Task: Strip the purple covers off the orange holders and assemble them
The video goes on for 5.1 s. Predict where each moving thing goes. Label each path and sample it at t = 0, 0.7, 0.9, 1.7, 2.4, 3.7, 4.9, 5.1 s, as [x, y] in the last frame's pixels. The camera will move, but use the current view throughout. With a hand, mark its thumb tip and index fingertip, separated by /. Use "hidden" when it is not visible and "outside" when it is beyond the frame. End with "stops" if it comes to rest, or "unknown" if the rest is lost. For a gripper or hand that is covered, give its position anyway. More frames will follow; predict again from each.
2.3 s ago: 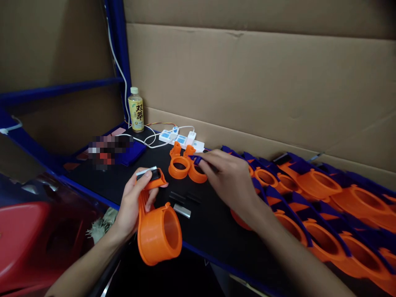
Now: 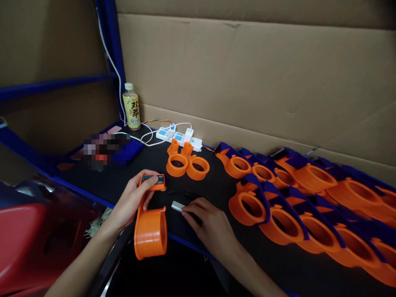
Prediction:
orange ring holder: [150, 224] [152, 222] [151, 221] [152, 224] [151, 225] [187, 197] [216, 166] [216, 166]
black plastic insert: [153, 179] [192, 191] [192, 194] [192, 199] hidden hidden hidden hidden
left hand: [158, 176]/[160, 175] [155, 173]/[159, 175] [152, 171]/[156, 173] [155, 173]/[160, 175] [156, 173]/[160, 174] [147, 170]/[154, 163] [161, 179]/[170, 183] [163, 180]/[170, 184]
right hand: [187, 211]/[182, 212] [199, 188]/[197, 182] [202, 192]/[199, 187] [192, 205]/[188, 192] [177, 189]/[171, 182] [191, 203]/[190, 176] [230, 148]/[232, 146] unknown

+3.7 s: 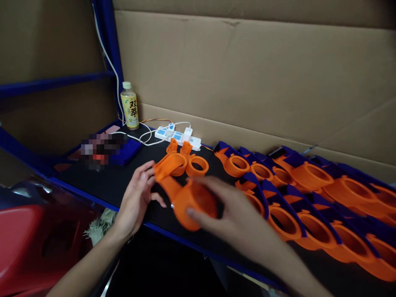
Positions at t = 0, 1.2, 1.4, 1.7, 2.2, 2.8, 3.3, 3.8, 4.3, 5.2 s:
orange ring holder: [187, 196] [217, 166] stops
orange ring holder: [235, 163] [233, 160] [233, 158] [234, 155] [197, 203] [173, 221] [156, 228] [154, 232] [153, 228] [154, 206]
large purple cover: [234, 152] hidden hidden hidden hidden hidden [169, 164] [125, 150] stops
small purple cover piece: [221, 146] [221, 143] [222, 141] [223, 137] [177, 166] [159, 173] [137, 183] [144, 188] [145, 184] [147, 161]
left hand: [146, 170]/[154, 162] [161, 178]/[170, 182] [163, 180]/[170, 183] [164, 181]/[171, 186] [171, 185]/[174, 165] [160, 176]/[162, 169] [143, 183]/[149, 176] [148, 187]/[154, 178] [148, 182]/[153, 176] [140, 158]/[141, 165]
right hand: [191, 203]/[190, 176] [229, 147]/[231, 145] unknown

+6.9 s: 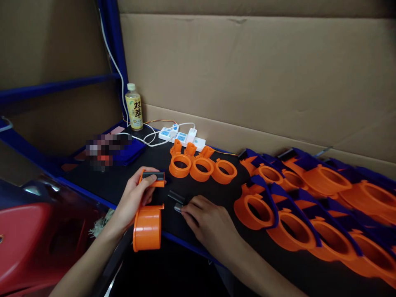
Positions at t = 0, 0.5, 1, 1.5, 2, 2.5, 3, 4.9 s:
orange ring holder: [147, 220] [156, 228] [146, 215] [153, 216] [236, 160] [238, 162] stops
small purple cover piece: hidden hidden hidden hidden hidden hidden [249, 153] [253, 145]
black plastic insert: [154, 176] [165, 184] [180, 188] [177, 191] [178, 192] hidden hidden hidden
left hand: [157, 174]/[160, 171] [171, 182]/[170, 180] [144, 170]/[149, 166] [147, 172]/[153, 169] [154, 175]/[158, 163] [166, 181]/[177, 180] [169, 182]/[180, 185] [185, 198]/[195, 199]
right hand: [185, 212]/[184, 215] [181, 195]/[174, 181] [184, 187]/[182, 184] [181, 186]/[177, 182] [225, 170]/[231, 150] [232, 158]/[231, 154] [257, 157]/[251, 150] [262, 146]/[259, 145]

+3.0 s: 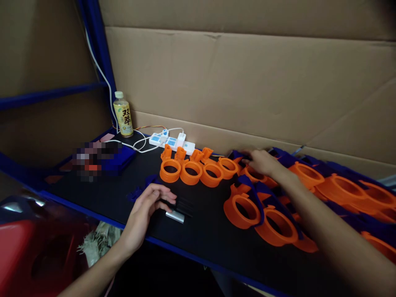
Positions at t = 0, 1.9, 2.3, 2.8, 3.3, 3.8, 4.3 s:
orange ring holder: [252, 172] [251, 167] [237, 155] [159, 227] [151, 250] [145, 248] [149, 245]
large purple cover: hidden [252, 151] [245, 134] [176, 153] [132, 166] [121, 159] hidden
small purple cover piece: [236, 154] [238, 147] [225, 127] [137, 183] [134, 215] [129, 212] [134, 204]
left hand: [159, 188]/[170, 190] [175, 203]/[185, 203] [171, 198]/[179, 182] [143, 188]/[152, 186] [140, 221]/[158, 195] [131, 217]/[154, 192] [138, 208]/[156, 196]
right hand: [243, 158]/[238, 152] [247, 148]/[244, 146] [237, 133]/[233, 121] [157, 187]/[142, 184] [139, 156]/[140, 148] [125, 151]/[132, 148] unknown

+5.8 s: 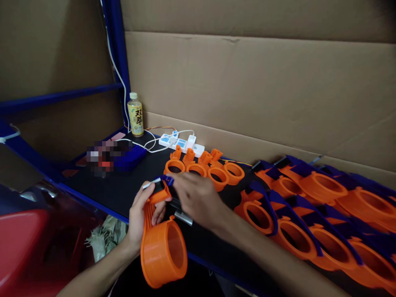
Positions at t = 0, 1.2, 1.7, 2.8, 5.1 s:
orange ring holder: [161, 244] [155, 240] [152, 237] [153, 231] [252, 174]
silver metal blade: [152, 183] [150, 185] [183, 218] stops
black plastic insert: [157, 188] hidden [155, 187] [181, 189] [179, 187]
left hand: [155, 183]/[155, 196] [158, 186]/[159, 191] [153, 184]/[157, 185] [150, 179]/[156, 183] [161, 188]/[172, 194]
right hand: [180, 180]/[169, 173] [157, 182]/[151, 182] [193, 213]/[189, 216] [189, 189]/[185, 183] unknown

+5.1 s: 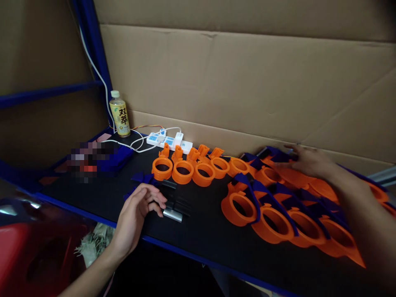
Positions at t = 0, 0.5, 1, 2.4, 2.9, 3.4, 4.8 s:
orange ring holder: hidden hidden hidden [161, 266] [160, 262] [159, 260] [137, 227]
large purple cover: hidden hidden hidden [153, 176] [118, 158] [117, 158] [113, 156]
small purple cover piece: hidden hidden hidden [144, 228] [142, 223] [141, 222] [130, 175]
left hand: [147, 187]/[159, 192] [151, 189]/[162, 194] [159, 193]/[171, 193] [146, 227]/[163, 207] [148, 223]/[164, 205] [146, 222]/[164, 205] [123, 173]/[129, 185]

